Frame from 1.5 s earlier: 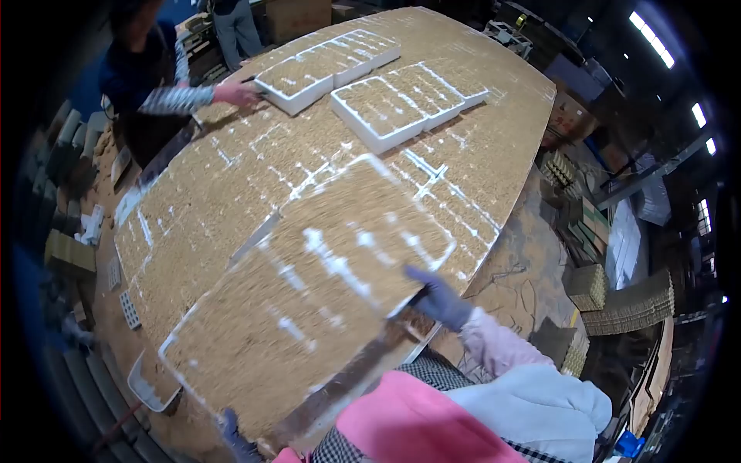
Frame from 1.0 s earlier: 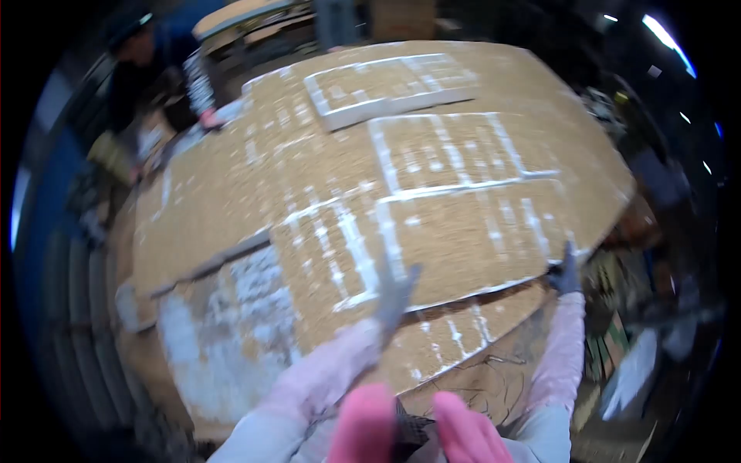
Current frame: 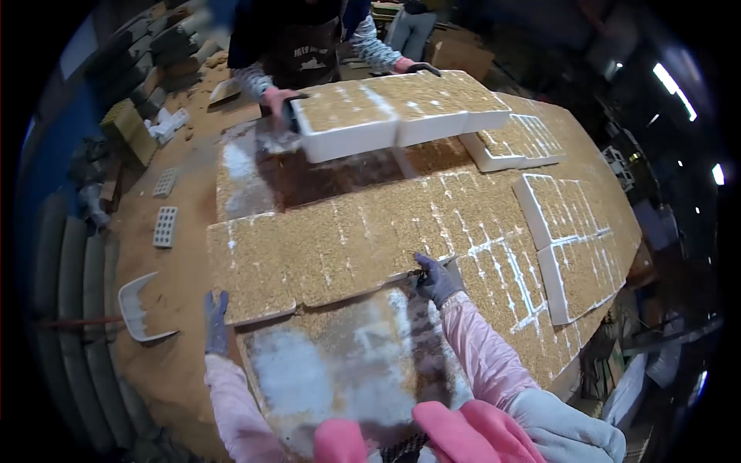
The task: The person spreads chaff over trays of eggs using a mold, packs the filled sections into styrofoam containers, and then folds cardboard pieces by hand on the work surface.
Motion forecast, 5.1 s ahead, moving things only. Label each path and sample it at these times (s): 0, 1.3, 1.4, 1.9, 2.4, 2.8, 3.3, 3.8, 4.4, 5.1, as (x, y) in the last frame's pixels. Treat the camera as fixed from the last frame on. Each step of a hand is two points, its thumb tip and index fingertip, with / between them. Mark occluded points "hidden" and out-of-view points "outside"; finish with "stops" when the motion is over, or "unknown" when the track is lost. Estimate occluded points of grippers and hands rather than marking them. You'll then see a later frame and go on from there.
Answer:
row of chaff-filled styrofoam trays: (324, 251) (583, 263) (580, 262) (622, 254) stops
small chaff-filled styrofoam tray: (492, 284) (492, 284) (492, 284) (492, 284) (499, 285) (521, 293) (612, 246) (617, 260) stops
chaff-filled styrofoam tray: (531, 359) (531, 359) (531, 359) (531, 359) (518, 365) (539, 374) (646, 296) (627, 257) stops
left hand: (225, 296)/(216, 287) (586, 280)/(571, 268) (587, 277)/(573, 270) (461, 287)/(434, 290) (493, 286)/(458, 282) (507, 298)/(498, 291) (609, 236)/(599, 231) (634, 259)/(632, 246) (657, 265)/(653, 266) (632, 252)/(628, 260)
right hand: (417, 255)/(413, 255) (630, 275)/(619, 275) (631, 273)/(620, 279) (565, 381)/(564, 390) (530, 402)/(523, 405) (551, 404)/(547, 387) (655, 330)/(649, 321) (649, 308)/(645, 306) (669, 267)/(667, 261) (638, 228)/(636, 226)

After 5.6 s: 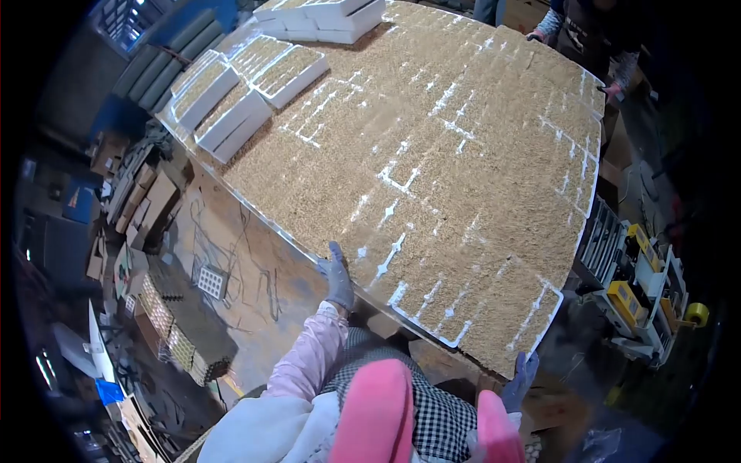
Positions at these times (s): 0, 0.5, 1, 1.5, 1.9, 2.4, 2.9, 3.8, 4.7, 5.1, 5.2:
row of chaff-filled styrofoam trays: (452, 289) (442, 278) (439, 270) (415, 206) (305, 51) (302, 66) (286, 53) (305, 79) stops
row of chaff-filled styrofoam trays: (486, 208) (486, 208) (486, 208) (486, 208) (486, 208) (486, 208) (486, 208) (492, 194) (483, 197) (304, 51) (274, 41)
left hand: (335, 245)/(327, 253) (357, 259)/(338, 253) (359, 267)/(336, 258) (308, 184)/(318, 177) (235, 36)/(242, 37) (250, 47)/(252, 53) (270, 27)/(279, 33) (422, 181)/(431, 188) (406, 171)/(413, 170) (245, 41)/(259, 42) (226, 33)/(240, 34)
right hand: (519, 358)/(529, 349) (529, 346)/(529, 339) (527, 350)/(522, 338) (520, 322)/(511, 306) (365, 103)/(367, 103) (321, 74)/(322, 77) (291, 80)/(309, 84) (570, 274)/(566, 274) (558, 328)/(573, 312) (400, 164)/(418, 149) (352, 114)/(366, 108)

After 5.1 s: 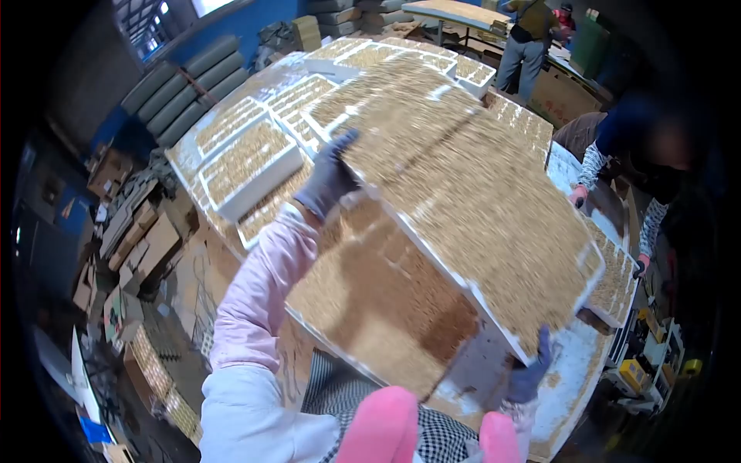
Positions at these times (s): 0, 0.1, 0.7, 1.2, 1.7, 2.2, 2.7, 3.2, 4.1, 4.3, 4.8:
row of chaff-filled styrofoam trays: (457, 191) (403, 149) (356, 114) (345, 118) (354, 120) (354, 120) (354, 120) (354, 120) hidden hidden hidden
left hand: (357, 132)/(370, 136) (309, 97)/(325, 103) (280, 81)/(285, 87) (283, 90)/(270, 100) (331, 124)/(339, 108) (508, 429)/(523, 418) (497, 429)/(509, 413) (466, 402)/(480, 378) (178, 344)/(180, 350) (179, 358)/(177, 364) (170, 324)/(166, 322)
right hand: (531, 339)/(545, 324) (494, 283)/(499, 269) (391, 157)/(405, 165) (378, 151)/(391, 149) (440, 225)/(455, 223) (526, 432)/(536, 428) (547, 357)/(555, 353) (534, 312)/(534, 302) (198, 272)/(203, 266) (192, 251)/(196, 246) (194, 245)/(195, 241)

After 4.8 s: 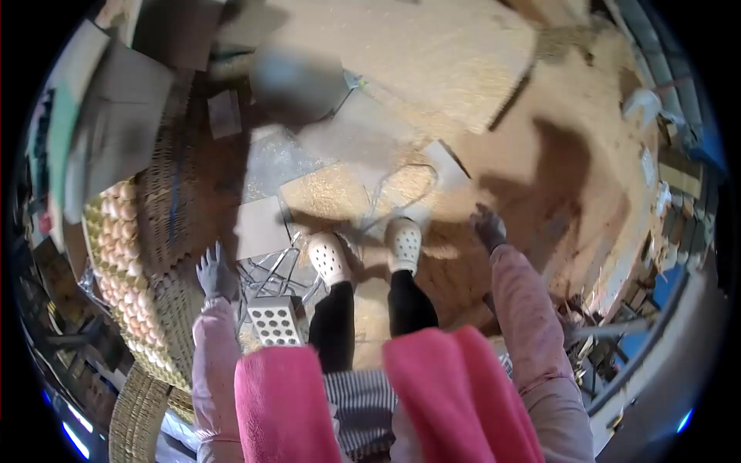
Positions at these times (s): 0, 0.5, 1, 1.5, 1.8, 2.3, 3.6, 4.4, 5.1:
bunch of cardboard scraps: (446, 164) (485, 181) (345, 135) (372, 180) (320, 160) (378, 211) (424, 196) (479, 191) (625, 174)
bunch of cardboard scraps: (262, 226) (262, 238) (316, 169) (256, 115) (264, 114) (289, 158) hidden hidden hidden
small white paper scrap: (223, 113) (223, 113) (223, 113) (223, 113) (223, 113) (223, 113) (223, 113) (264, 128) hidden
left hand: (229, 271)/(217, 242) (248, 239)/(244, 223) (302, 205)/(294, 184) (242, 141)/(242, 137) (267, 135)/(264, 136) (250, 182)/(264, 186) (370, 241)/(365, 230) (264, 146)/(260, 141) (46, 211)/(50, 209)
right hand: (472, 218)/(481, 203) (509, 193)/(510, 190) (351, 128)/(365, 107) (397, 173)/(395, 172) (354, 152)/(365, 142) (415, 214)/(411, 209) (449, 215)/(450, 209) (480, 199)/(476, 194) (662, 257)/(650, 231)

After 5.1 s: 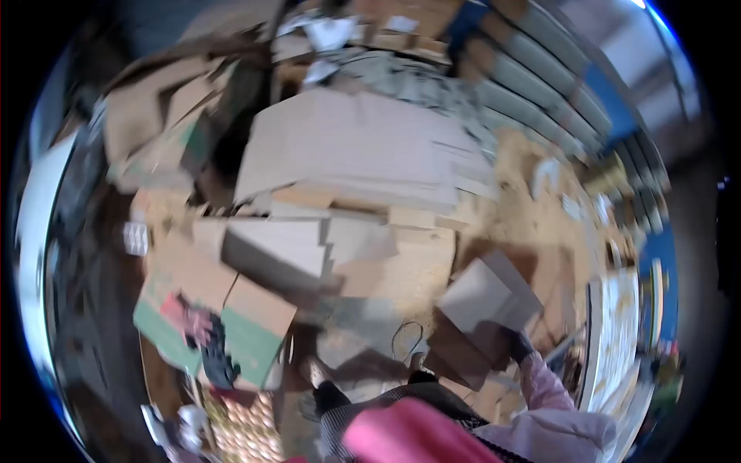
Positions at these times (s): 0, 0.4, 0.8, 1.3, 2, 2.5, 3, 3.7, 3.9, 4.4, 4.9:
bunch of cardboard scraps: (486, 310) (516, 309) (581, 422) outside hidden hidden hidden (622, 457) stops
stack of flat cardboard sheets: (353, 148) (353, 148) (353, 148) (353, 148) (353, 148) (370, 161) (370, 139) (606, 138) (677, 263) (584, 349) (579, 355)
left hand: (252, 385)/(249, 384) (440, 325)/(433, 320) (561, 366)/(555, 361) (575, 357)/(568, 350) (473, 346)/(452, 345) (372, 163)/(373, 173) (420, 119)/(411, 101) (699, 184)/(701, 176) (714, 268)/(718, 273) (619, 336)/(626, 339) (623, 346)/(626, 351)
right hand: (500, 326)/(498, 321) (568, 333)/(564, 328) (615, 434)/(615, 431) outside (615, 367)/(611, 362) (460, 228)/(464, 192) (453, 124)/(442, 106) (707, 260)/(706, 262) unknown

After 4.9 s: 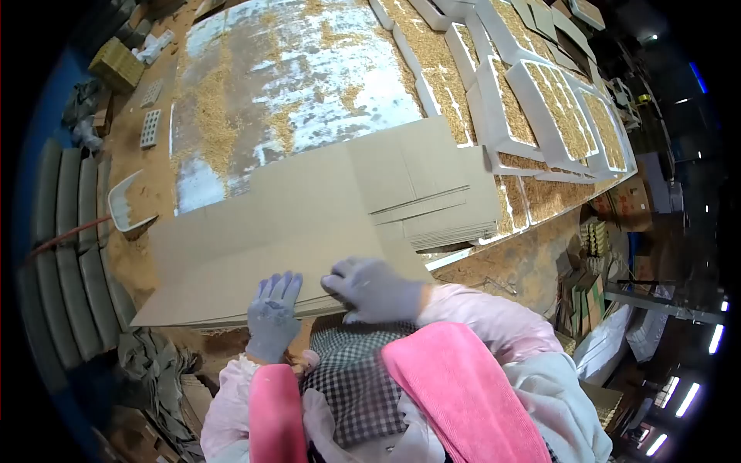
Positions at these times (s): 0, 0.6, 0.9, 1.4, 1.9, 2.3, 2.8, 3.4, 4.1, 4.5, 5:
stack of flat cardboard sheets: (318, 226) (335, 246) (310, 240) (276, 254) (232, 246) (248, 247) (251, 266) (195, 313) (231, 289) (255, 265) (375, 86)
left hand: (287, 314)/(295, 278) (249, 304)/(262, 277) (262, 250)/(266, 208) (244, 227)/(230, 198) (232, 207)/(232, 210) (237, 203)/(234, 208) (236, 209)/(230, 211) (224, 345)/(230, 330) (308, 271)/(291, 245) (229, 264)/(217, 227) (172, 169)/(179, 151)
right hand: (355, 309)/(338, 277) (432, 222)/(425, 210) (436, 248)/(425, 224) (311, 249)/(309, 190) (320, 257)/(321, 218) (325, 301)/(317, 277) (389, 330)/(387, 313) (275, 260)/(270, 246) (307, 265)/(320, 215) (323, 255)/(312, 228) (559, 252)/(532, 160)

